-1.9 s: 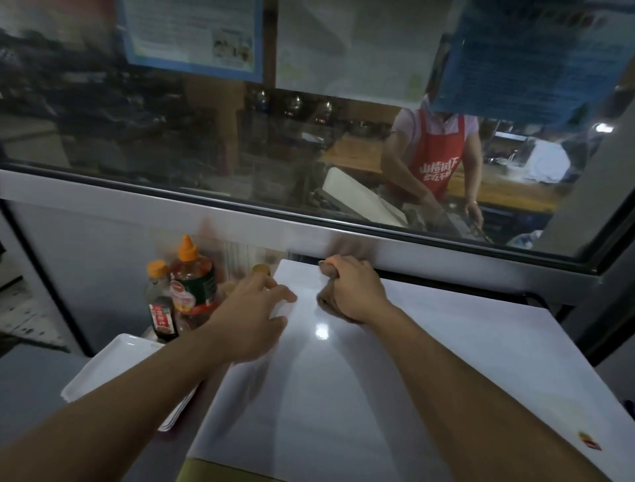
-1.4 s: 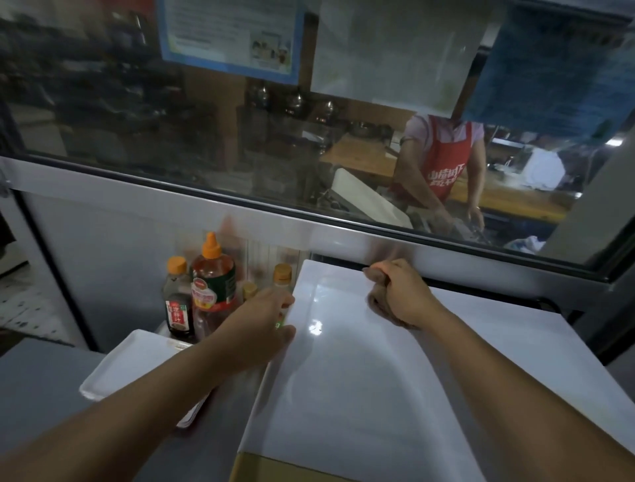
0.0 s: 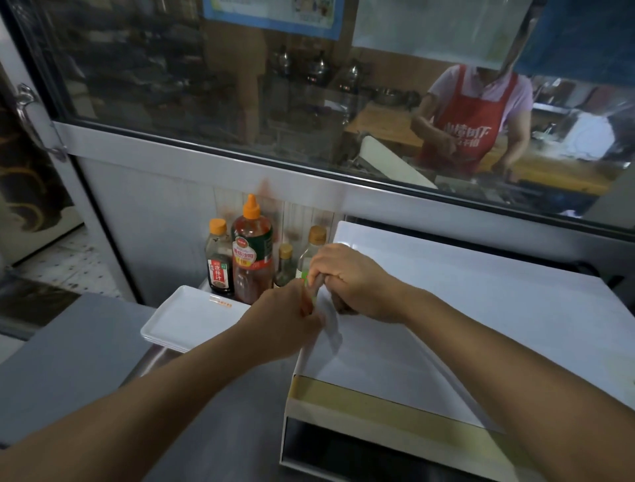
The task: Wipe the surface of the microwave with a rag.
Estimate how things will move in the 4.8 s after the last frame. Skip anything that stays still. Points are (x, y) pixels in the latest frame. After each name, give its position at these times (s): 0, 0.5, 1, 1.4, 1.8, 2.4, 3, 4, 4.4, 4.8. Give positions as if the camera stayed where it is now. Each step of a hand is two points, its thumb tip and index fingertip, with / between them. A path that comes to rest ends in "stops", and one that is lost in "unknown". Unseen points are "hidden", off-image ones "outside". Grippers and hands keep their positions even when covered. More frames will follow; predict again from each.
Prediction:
brown-grey cloth rag: (331, 293) (333, 281) (389, 286) (436, 274) (484, 280) (564, 309) outside outside (627, 365) (567, 337)
left hand: (320, 309)/(311, 310) (319, 308)/(307, 296) (361, 305)/(359, 265) (393, 301)/(391, 273) (436, 307)/(431, 282) (497, 319)/(490, 295) (557, 327)/(556, 303) (548, 367)/(552, 339) (490, 361)/(495, 334) (418, 347)/(423, 318)
right hand: (328, 278)/(315, 294) (346, 291)/(317, 283) (406, 303)/(381, 279) (450, 289)/(427, 262) (498, 288)/(474, 259) (582, 325)/(554, 294) outside outside (601, 398)/(589, 365) (551, 366)/(539, 348)

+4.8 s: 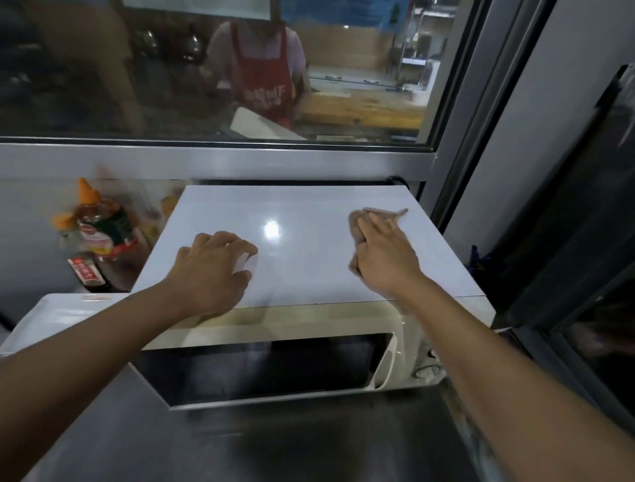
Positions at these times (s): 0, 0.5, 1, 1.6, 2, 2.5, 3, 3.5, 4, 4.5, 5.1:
brown-grey cloth rag: (364, 231) (319, 227) (238, 228) (149, 273) (168, 239) (129, 340) (241, 307) (172, 308) (353, 297) (304, 304) (313, 302)
left hand: (246, 268)/(253, 246) (178, 277)/(189, 252) (157, 295)/(161, 261) (143, 311)/(140, 281) (129, 309)/(138, 289) (100, 354)/(107, 327) (120, 345)/(131, 300) (138, 337)/(140, 296) (244, 317)/(246, 285) (229, 330)/(236, 287) (262, 321)/(263, 286)
right hand: (354, 254)/(353, 246) (307, 252)/(303, 220) (243, 232)/(226, 214) (169, 282)/(135, 265) (163, 227)/(161, 239) (110, 331)/(115, 331) (242, 330)/(241, 290) (186, 336)/(188, 296) (347, 319)/(346, 288) (293, 324)/(292, 296) (315, 328)/(312, 294)

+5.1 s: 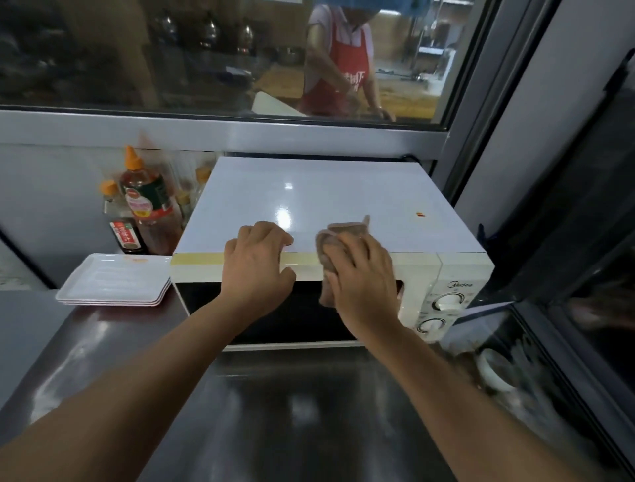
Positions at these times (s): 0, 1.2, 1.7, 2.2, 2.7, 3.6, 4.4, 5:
brown-grey cloth rag: (335, 250) (474, 273) (464, 284) (448, 295) (416, 290) (394, 326) (378, 350) (387, 349)
left hand: (292, 265)/(292, 237) (382, 268)/(382, 254) (386, 268)/(382, 254) (386, 268)/(382, 253) (388, 267)/(387, 246) (390, 266)/(392, 246) stops
right hand: (337, 271)/(334, 245) (484, 265)/(480, 248) (485, 270)/(483, 254) (427, 298)/(460, 282) (392, 293)/(427, 284) (392, 322)/(422, 318) (382, 349)/(408, 338) (397, 350)/(421, 335)

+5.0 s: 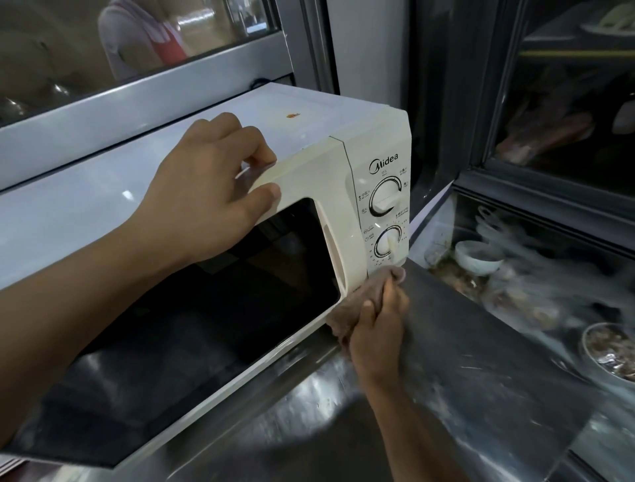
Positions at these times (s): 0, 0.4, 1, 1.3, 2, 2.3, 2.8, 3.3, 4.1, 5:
brown-grey cloth rag: (359, 303) (370, 265) (402, 267) (412, 220) (413, 222) (419, 196) (407, 142) (368, 158) (390, 195) (384, 233)
right hand: (369, 296)/(385, 262) (370, 281)/(381, 240) (409, 256)/(411, 235) (404, 208)/(420, 188) (405, 212)/(412, 202) (407, 177)/(413, 164) (404, 132)/(416, 122) (374, 165)/(371, 148) (402, 173)/(410, 167) (374, 232)/(379, 227)

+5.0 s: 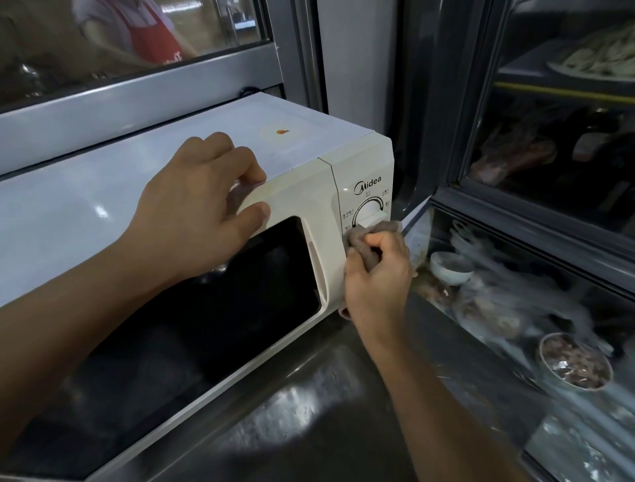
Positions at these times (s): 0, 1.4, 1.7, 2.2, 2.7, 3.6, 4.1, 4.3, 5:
brown-grey cloth rag: (365, 248) (386, 281) (379, 278) (324, 325) (363, 294) (383, 276) (398, 163) (367, 139) (306, 226)
left hand: (266, 201)/(259, 175) (267, 202)/(260, 177) (263, 200)/(259, 174) (265, 201)/(260, 174) (267, 199)/(259, 172) (264, 200)/(259, 176) (267, 199)/(260, 180) (263, 201)/(258, 177) (245, 198)/(250, 179)
right hand: (356, 248)/(361, 242) (394, 264)/(396, 265) (385, 256)/(394, 257) (331, 313)/(340, 306) (369, 289)/(376, 284) (390, 259)/(388, 251) (393, 159)/(397, 141) (372, 142)/(363, 126) (297, 228)/(315, 193)

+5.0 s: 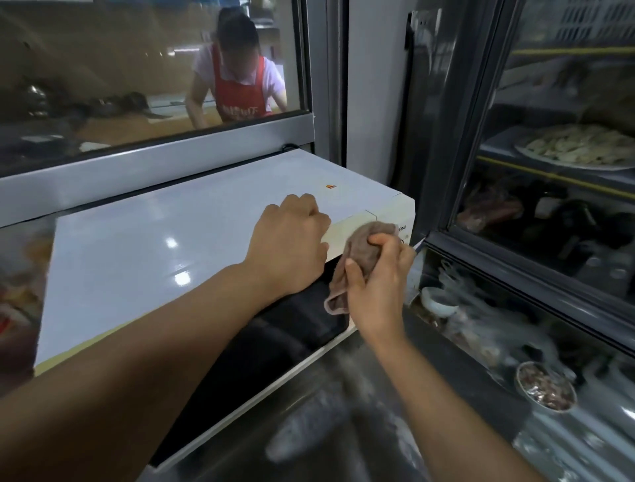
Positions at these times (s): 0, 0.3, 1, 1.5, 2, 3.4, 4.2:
brown-grey cloth rag: (358, 258) (360, 260) (351, 332) (341, 337) (317, 356) (279, 386) (186, 451)
left hand: (321, 236)/(320, 222) (291, 252)/(295, 236) (292, 249)/(294, 228) (267, 263)/(264, 245) (221, 303)/(243, 261) (77, 383)/(89, 333) (62, 388)/(84, 333)
right hand: (350, 259)/(366, 235) (351, 264)/(373, 240) (347, 329)/(364, 321) (348, 330)/(363, 322) (329, 346)/(339, 338) (294, 372)/(302, 360) (207, 436)/(221, 423)

